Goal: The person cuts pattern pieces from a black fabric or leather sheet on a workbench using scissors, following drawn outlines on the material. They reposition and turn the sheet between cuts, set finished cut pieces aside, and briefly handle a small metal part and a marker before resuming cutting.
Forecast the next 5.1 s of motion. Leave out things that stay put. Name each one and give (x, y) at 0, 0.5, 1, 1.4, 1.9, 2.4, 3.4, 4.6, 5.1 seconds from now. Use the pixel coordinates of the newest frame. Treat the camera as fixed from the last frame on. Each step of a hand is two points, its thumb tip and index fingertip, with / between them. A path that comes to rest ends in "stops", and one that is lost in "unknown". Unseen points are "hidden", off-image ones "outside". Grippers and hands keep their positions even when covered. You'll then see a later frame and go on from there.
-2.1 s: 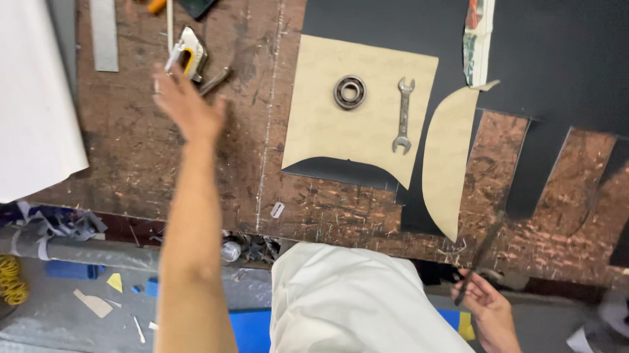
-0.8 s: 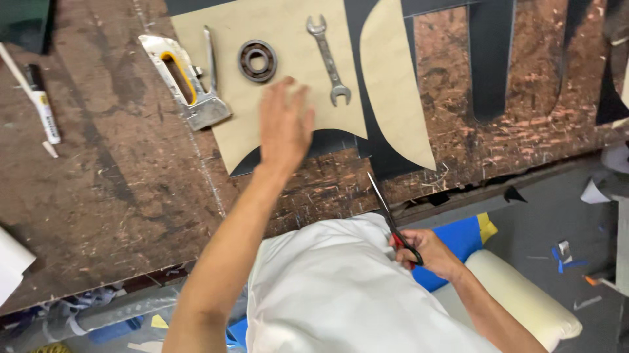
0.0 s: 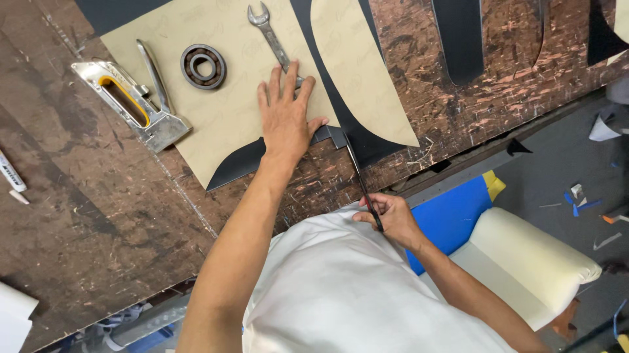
red and black scissors: (365, 191) (363, 185) (361, 176) (358, 165) (353, 153) (348, 135) (338, 111) (326, 78) (319, 58)
left hand: (323, 124)/(311, 79) (324, 125)/(312, 80) (325, 126)/(306, 81) (317, 111)/(303, 80) (314, 109)/(295, 80) (303, 99)/(290, 68) (303, 92)/(291, 67) (285, 19)/outside (287, 18)/outside
right hand: (354, 218)/(360, 210) (351, 210)/(359, 202) (348, 203)/(359, 196) (345, 192)/(356, 184) (342, 179)/(352, 172) (337, 165)/(346, 158) (325, 139)/(333, 134) (310, 107)/(318, 102) (303, 89)/(311, 83)

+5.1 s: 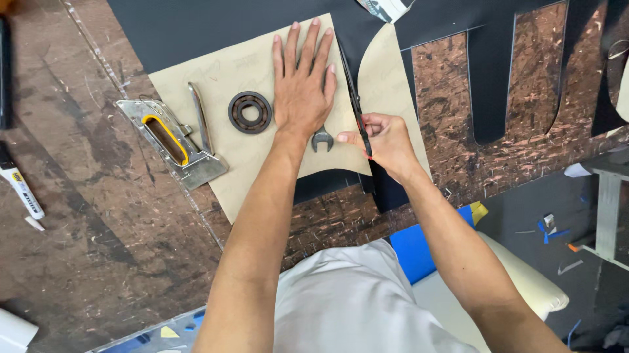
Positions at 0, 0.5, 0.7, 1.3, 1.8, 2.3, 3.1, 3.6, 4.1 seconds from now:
red and black scissors: (358, 110) (354, 98) (354, 95) (414, 197) (417, 185) (416, 185) (406, 184) (401, 178) (397, 166)
left hand: (331, 68)/(328, 29) (331, 68)/(329, 30) (332, 69)/(328, 30) (353, 181)/(356, 163) (358, 181)/(356, 167) (358, 180)/(356, 167) (351, 183)/(345, 162) (339, 181)/(326, 157) (336, 181)/(310, 168)
right hand: (340, 138)/(345, 130) (335, 125)/(344, 116) (337, 121)/(345, 117) (435, 229)/(426, 219) (434, 217)/(430, 201) (432, 216)/(433, 199) (421, 215)/(420, 201) (418, 207)/(416, 194) (421, 193)/(413, 180)

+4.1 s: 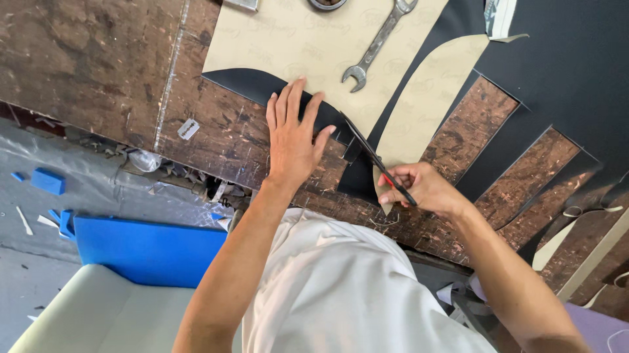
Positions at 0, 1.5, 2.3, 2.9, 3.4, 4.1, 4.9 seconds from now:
red and black scissors: (380, 165) (369, 130) (358, 142) (348, 143) (376, 95) (373, 108) (352, 118)
left hand: (330, 128)/(322, 93) (335, 136)/(298, 82) (334, 137)/(291, 79) (331, 137)/(291, 80) (337, 136)/(290, 80) (317, 113)/(286, 76) (291, 107)/(270, 71)
right hand: (381, 200)/(381, 187) (379, 166)/(378, 149) (361, 180)/(365, 167) (348, 181)/(352, 172) (401, 130)/(400, 114) (391, 143)/(390, 128) (363, 155)/(365, 141)

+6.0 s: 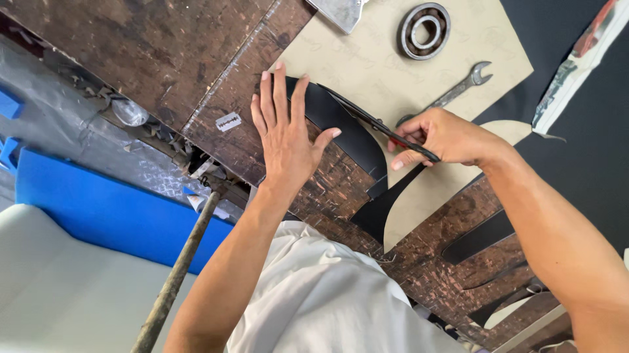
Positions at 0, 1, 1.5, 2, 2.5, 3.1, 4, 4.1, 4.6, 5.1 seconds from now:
red and black scissors: (383, 127) (372, 100) (357, 95) (358, 118) (452, 177) (523, 137) (534, 119) (531, 109) (524, 92) (520, 73)
curved black leather offcut: (339, 123) (339, 123) (339, 123) (333, 144) hidden hidden hidden hidden hidden hidden
left hand: (339, 132)/(301, 77) (343, 133)/(263, 78) (343, 134)/(261, 84) (332, 156)/(278, 102) (294, 158)/(300, 123) (467, 99)/(495, 66) (463, 100)/(487, 55) (465, 100)/(488, 53) (466, 103)/(481, 53) (473, 103)/(485, 55)
right hand: (394, 168)/(393, 155) (388, 141)/(391, 125) (376, 137)/(380, 118) (375, 162)/(382, 142) (438, 191)/(430, 186) (514, 169)/(502, 155) (530, 158)/(530, 141) (528, 153)/(527, 135) (520, 137)/(522, 119) (512, 116)/(514, 98)

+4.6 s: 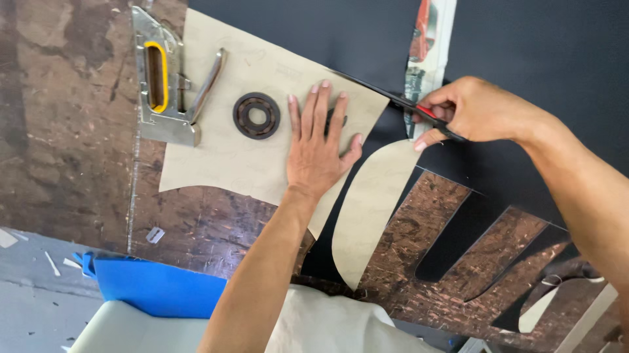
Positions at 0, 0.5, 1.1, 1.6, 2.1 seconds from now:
red and black scissors: (409, 105) (391, 93) (360, 78) (323, 62) (297, 49)
left hand: (358, 135)/(342, 92) (363, 135)/(345, 94) (360, 134)/(338, 104) (355, 132)/(334, 103) (357, 132)/(338, 106)
right hand: (420, 151)/(424, 128) (398, 137)/(402, 114) (371, 125)/(382, 99) (339, 109)/(350, 74) (312, 99)/(328, 61)

